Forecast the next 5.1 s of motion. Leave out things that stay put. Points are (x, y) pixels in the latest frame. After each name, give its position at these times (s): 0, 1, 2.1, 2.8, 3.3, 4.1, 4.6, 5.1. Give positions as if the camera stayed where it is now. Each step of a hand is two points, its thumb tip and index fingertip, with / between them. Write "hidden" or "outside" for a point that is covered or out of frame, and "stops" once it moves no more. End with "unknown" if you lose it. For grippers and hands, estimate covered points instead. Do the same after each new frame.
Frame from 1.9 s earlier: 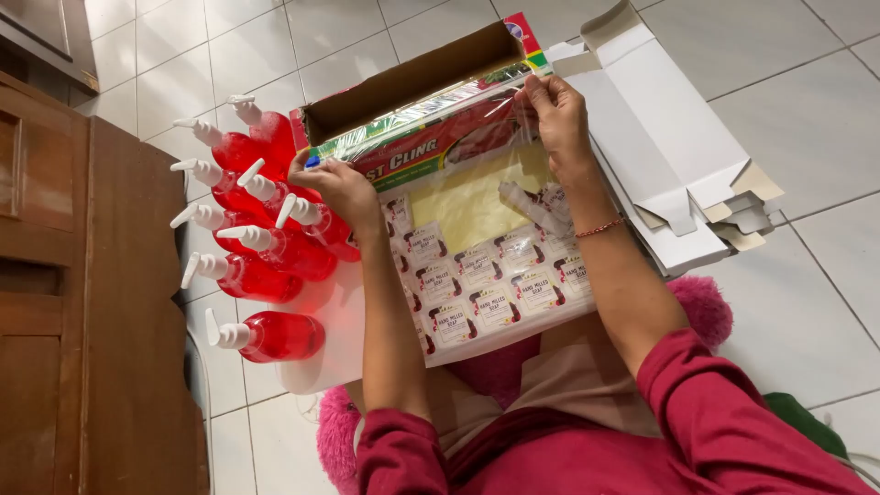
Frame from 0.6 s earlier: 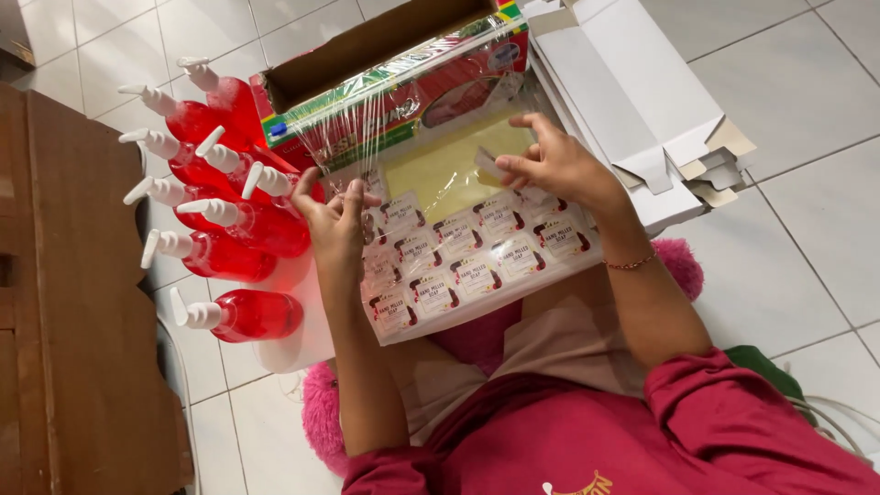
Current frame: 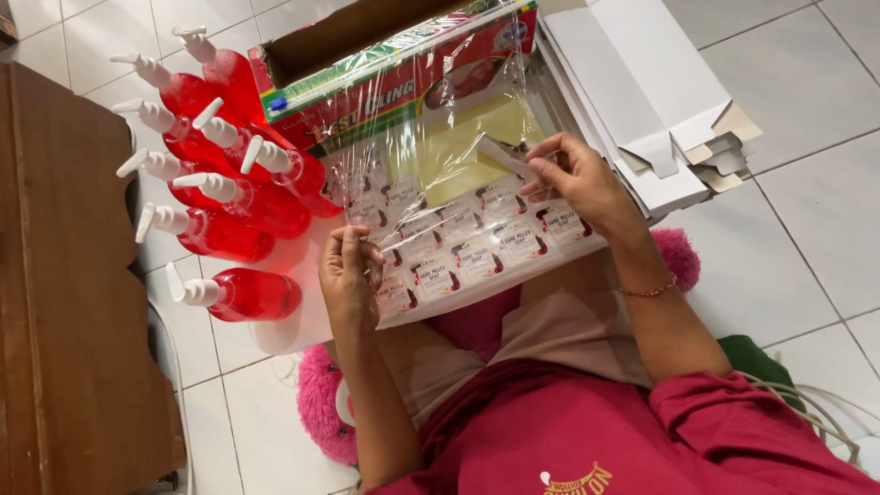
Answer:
clear cling film sheet: (429, 158) (439, 171) (444, 178) (444, 181) (438, 181) (441, 184) (439, 181) (432, 179)
left hand: (346, 231)/(363, 230) (323, 242)/(339, 246) (402, 266)/(397, 272) (407, 292)/(378, 285) (407, 295)/(409, 289) (410, 295)/(414, 284) (559, 283)/(564, 226) (552, 274)/(561, 226)
right hand: (535, 165)/(530, 160) (567, 183)/(566, 185) (565, 218)/(576, 234) (558, 234)/(578, 222) (547, 226)/(548, 220) (578, 250)/(570, 236) (582, 243)/(565, 221) (532, 142)/(537, 94)

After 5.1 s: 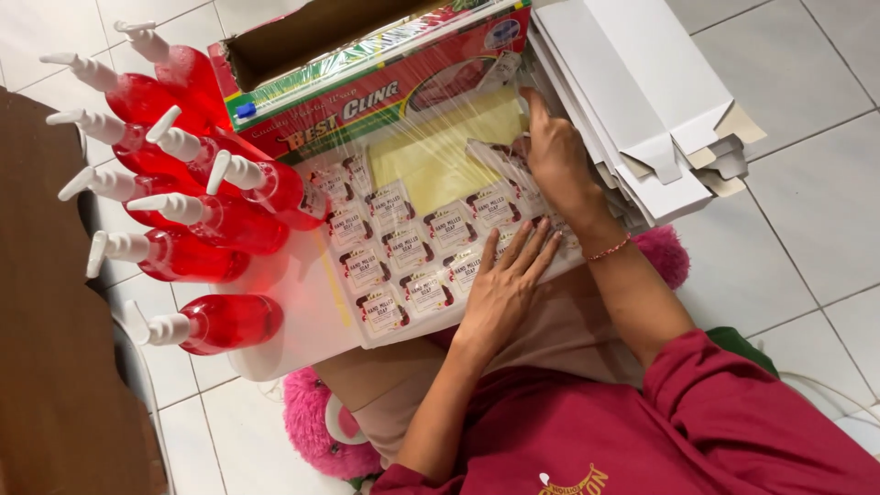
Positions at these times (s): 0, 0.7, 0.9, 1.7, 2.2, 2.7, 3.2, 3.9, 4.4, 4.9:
clear cling film sheet: (419, 186) (419, 186) (420, 186) (421, 181) (417, 180) (414, 142) (392, 98) (394, 83) (392, 81) (405, 113)
crumpled scrap of label sheet: (503, 159) (498, 160) (499, 156) (477, 116) (487, 127) stops
left hand: (549, 283)/(558, 235) (547, 288)/(559, 234) (547, 286)/(560, 234) (550, 280)/(559, 234) (553, 292)/(559, 251) (317, 116)/(253, 119) (257, 110)/(223, 100) (264, 132)/(261, 122) (237, 130)/(221, 119) (315, 189)/(284, 189)
right hand: (524, 143)/(529, 93) (512, 178)/(506, 154) (507, 166)/(511, 153) (473, 115)/(474, 93) (525, 75)/(508, 60) (479, 13)/(486, 46) (488, 7)/(498, 30) (540, 16)/(525, 35) (549, 15)/(531, 31) (520, 76)/(521, 76)

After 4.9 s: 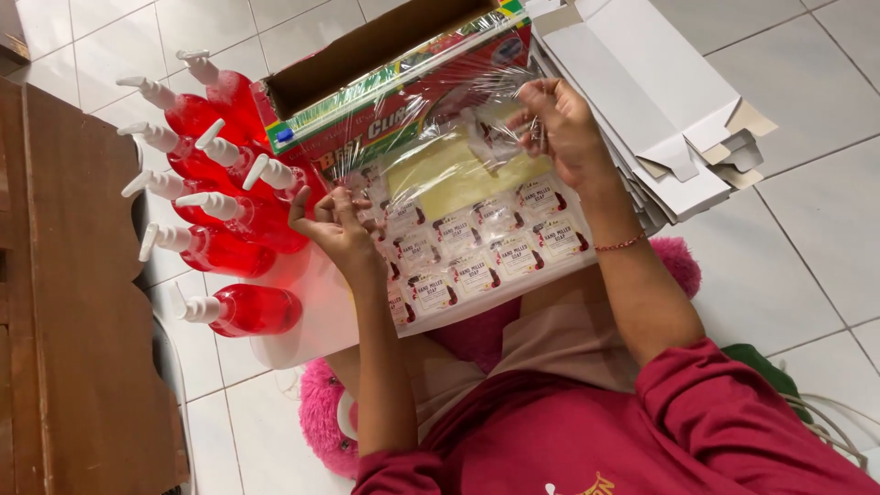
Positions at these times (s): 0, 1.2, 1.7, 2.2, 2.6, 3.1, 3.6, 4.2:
clear cling film sheet: (419, 127) (433, 185) (437, 205) (437, 205) (433, 198) (436, 197) (436, 205) (436, 207)
left hand: (339, 193)/(312, 193) (379, 242)/(395, 251) (376, 277)/(400, 276) (392, 285)/(410, 292) (419, 283)/(386, 258) (453, 257)/(465, 251) (425, 300)/(424, 310) (417, 305)/(422, 316)
right hand: (524, 93)/(526, 94) (525, 200)/(532, 224) (561, 208)/(547, 229) (564, 204)/(550, 227) (530, 246)/(532, 253) (549, 248)/(543, 252) (534, 261)/(538, 258) (526, 280)/(533, 278)

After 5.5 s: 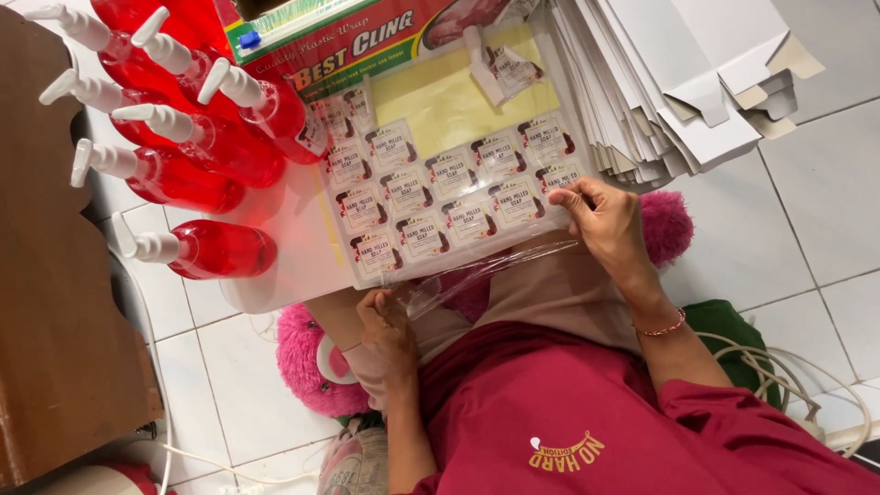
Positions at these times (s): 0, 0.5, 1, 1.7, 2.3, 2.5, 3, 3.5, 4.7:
clear cling film sheet: (429, 151) (431, 150) (432, 154) (431, 154) (422, 136) (418, 135) (420, 138) (431, 136) (429, 135)
left hand: (373, 292)/(386, 294) (431, 305)/(415, 293) (428, 299)/(422, 306) (438, 327)/(438, 317) (515, 243)/(518, 207) (510, 241)/(517, 206) (511, 259)/(526, 225) (531, 177)/(534, 126) (539, 189)/(530, 128)
right hand: (551, 188)/(559, 209) (548, 244)/(556, 213) (553, 246)/(552, 224) (580, 238)/(600, 227) (434, 167)/(422, 169) (429, 159)/(418, 164) (486, 101)/(469, 95) (530, 112)/(534, 121) (555, 108)/(574, 120)

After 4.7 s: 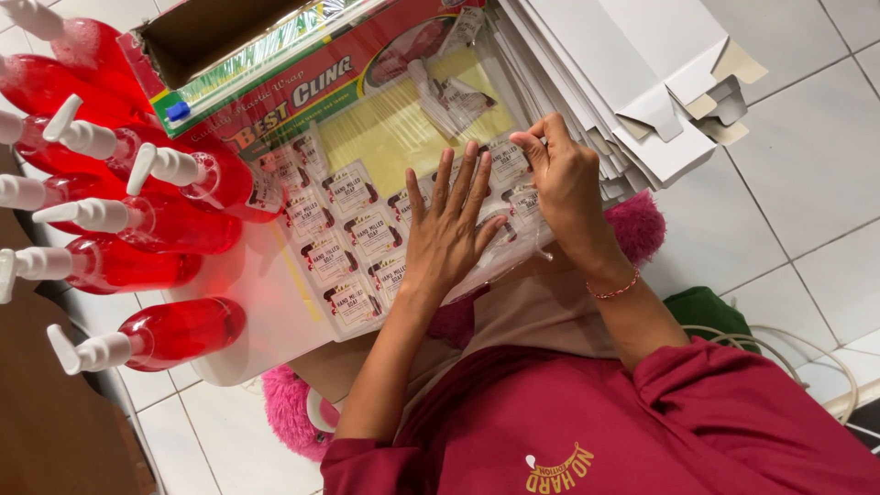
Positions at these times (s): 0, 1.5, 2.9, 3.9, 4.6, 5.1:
clear cling film sheet: (388, 179) (400, 183) (404, 169) (373, 134) (336, 67) (328, 49)
left hand: (508, 217)/(490, 157) (508, 213)/(487, 155) (497, 318)/(511, 305) (228, 108)/(120, 37) (177, 107)/(139, 78) (187, 122)/(161, 99)
right hand: (512, 138)/(532, 146) (541, 234)/(549, 209) (571, 249)/(566, 245) outside outside outside

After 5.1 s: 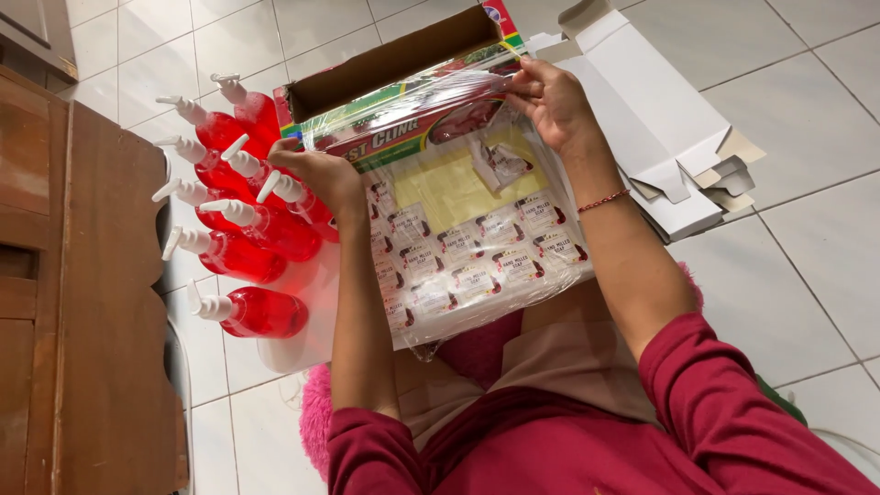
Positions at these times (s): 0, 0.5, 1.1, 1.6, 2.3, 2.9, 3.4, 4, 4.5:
clear cling film sheet: (413, 121) (430, 130) (437, 165) (439, 183) (435, 203) (432, 207) stops
left hand: (307, 163)/(296, 145) (365, 200)/(358, 128) (395, 177)/(365, 148) (422, 231)/(395, 201) (374, 265)/(389, 271) (401, 287)/(413, 307) (382, 298)/(402, 314) (371, 298)/(392, 317) (367, 300)/(391, 315)
right hand: (523, 62)/(522, 78) (498, 123)/(515, 101) (504, 175)/(520, 153) (514, 197)/(520, 167) (530, 200)/(528, 207) (522, 240)/(529, 243) (540, 237)/(543, 235) (502, 225)/(496, 222) (538, 225)/(536, 245)

